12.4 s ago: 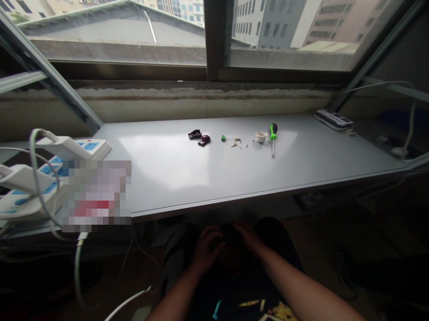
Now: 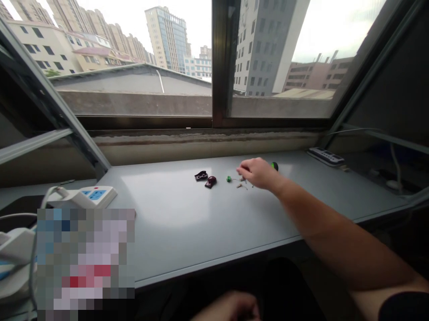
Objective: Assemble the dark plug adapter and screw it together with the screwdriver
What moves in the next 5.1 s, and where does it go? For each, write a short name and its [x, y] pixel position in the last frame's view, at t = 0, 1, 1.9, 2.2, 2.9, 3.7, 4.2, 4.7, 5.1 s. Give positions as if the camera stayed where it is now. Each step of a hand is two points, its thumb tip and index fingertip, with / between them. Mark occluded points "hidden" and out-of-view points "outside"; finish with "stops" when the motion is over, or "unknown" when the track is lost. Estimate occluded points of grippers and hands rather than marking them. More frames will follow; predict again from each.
dark adapter shell half with open interior: [201, 176] [200, 175] [228, 187] [231, 187] [231, 186] [226, 183] [221, 180] [232, 186] [232, 182]
small green insert with wires: [229, 178] [229, 178] [229, 178] [229, 178] [229, 178] [229, 178] [240, 154] [241, 167] [238, 176]
right hand: [238, 169]/[241, 176] [250, 173]/[245, 166] [246, 173]/[245, 175] [246, 167]/[248, 166] [234, 184]/[232, 186] [237, 173]/[236, 171] [237, 160]/[240, 156] [243, 173]/[247, 168] [240, 182]/[236, 175]

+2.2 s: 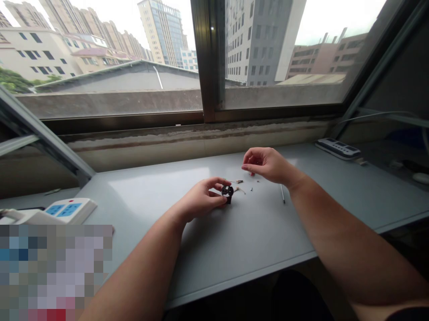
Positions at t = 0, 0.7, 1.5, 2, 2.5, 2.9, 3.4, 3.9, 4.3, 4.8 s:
dark adapter shell half with open interior: [227, 193] [226, 191] [221, 188] [214, 185] [226, 193] [226, 188] [225, 186] stops
small green insert with wires: [224, 182] [224, 182] [224, 182] [234, 154] [233, 173] [231, 183] [230, 184] [227, 184] stops
left hand: [229, 201]/[231, 186] [229, 201]/[231, 190] [227, 194]/[226, 182] [223, 183]/[219, 177] [232, 207]/[232, 187] [230, 200]/[229, 185] [229, 196]/[229, 181] [228, 196]/[227, 181] [227, 193]/[220, 183] [228, 193]/[221, 182]
right hand: [242, 169]/[245, 167] [229, 191]/[227, 192] [232, 176]/[232, 173] [232, 161]/[235, 156] [237, 180]/[242, 173] [234, 190]/[229, 181] [235, 189]/[229, 183] [232, 188]/[227, 183] [230, 185]/[227, 175] [230, 184]/[234, 180]

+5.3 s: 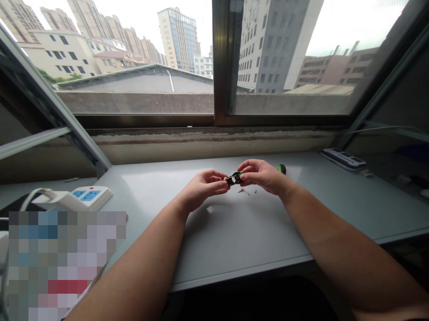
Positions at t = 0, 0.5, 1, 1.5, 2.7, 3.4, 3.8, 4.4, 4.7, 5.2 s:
dark adapter shell half with open interior: [233, 179] [233, 177] [233, 177] [233, 178] [224, 172] [224, 175] [221, 175] [219, 172] stops
small green insert with wires: [237, 177] [238, 175] [237, 175] [237, 175] [225, 167] [224, 171] [218, 173] [216, 170] [218, 168] [214, 167]
brass contact with thin wire: [243, 191] [243, 191] [243, 191] [243, 191] [243, 191] [238, 171] [230, 181] [228, 178] [229, 177] [236, 171]
left hand: [230, 184]/[226, 179] [229, 182]/[221, 180] [231, 182]/[225, 178] [231, 183]/[223, 180] [227, 182]/[225, 177] [230, 187]/[224, 171] [233, 185]/[220, 174] [230, 181]/[215, 170] [232, 181]/[217, 168] [227, 180]/[216, 162]
right hand: [238, 178]/[239, 172] [238, 176]/[239, 171] [239, 176]/[240, 171] [238, 178]/[239, 172] [240, 177]/[238, 174] [242, 174]/[243, 172] [228, 181]/[236, 182] [225, 178]/[232, 180] [225, 180]/[234, 181] [233, 174]/[237, 171]

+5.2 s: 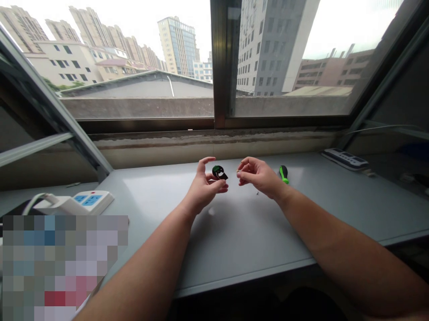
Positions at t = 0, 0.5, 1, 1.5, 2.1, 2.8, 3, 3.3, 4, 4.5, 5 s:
brass contact with thin wire: [237, 173] [232, 177] [230, 178] [232, 174] [234, 177] [232, 181] stops
left hand: [228, 182]/[217, 164] [231, 177]/[218, 163] [229, 174]/[213, 160] [227, 173]/[211, 162] [231, 181]/[217, 171] [235, 183]/[218, 174] [235, 184]/[219, 172] [236, 184]/[225, 172] [236, 186]/[226, 172] [236, 183]/[226, 173] [232, 179]/[225, 174]
right hand: [235, 175]/[238, 173] [236, 178]/[234, 177] [236, 185]/[234, 184] [231, 178]/[238, 174] [233, 180]/[240, 179] [233, 182]/[236, 183] [233, 184]/[234, 185] [234, 183]/[235, 184] [237, 183]/[239, 186] [237, 185]/[237, 188] [228, 183]/[231, 190]

